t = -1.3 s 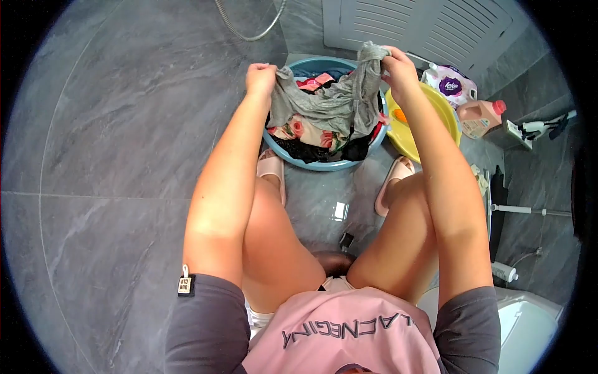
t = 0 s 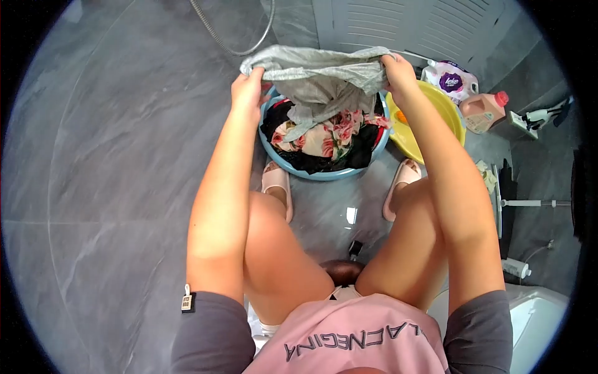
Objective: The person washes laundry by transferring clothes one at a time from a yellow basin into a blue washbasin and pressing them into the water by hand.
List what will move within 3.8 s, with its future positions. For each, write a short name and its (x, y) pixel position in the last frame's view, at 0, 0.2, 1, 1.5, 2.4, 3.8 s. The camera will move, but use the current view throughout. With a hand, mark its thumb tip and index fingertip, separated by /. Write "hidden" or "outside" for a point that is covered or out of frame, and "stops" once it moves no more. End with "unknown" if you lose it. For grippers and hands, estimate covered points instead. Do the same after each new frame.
gray garment: (320, 82) (328, 91) (310, 51) (325, 118) (330, 129) (330, 129)
orange garment: (401, 117) (401, 117) (401, 117) (401, 117) (427, 124) (396, 30)
left hand: (259, 67)/(263, 66) (277, 79)/(278, 79) (245, 46)/(235, 36) (272, 113)/(269, 107) (416, 127)/(415, 122) (317, 84)/(314, 78)
right hand: (381, 55)/(375, 54) (379, 60)/(375, 60) (376, 27)/(372, 18) (363, 103)/(369, 95) (437, 132)/(441, 124) (456, 14)/outside

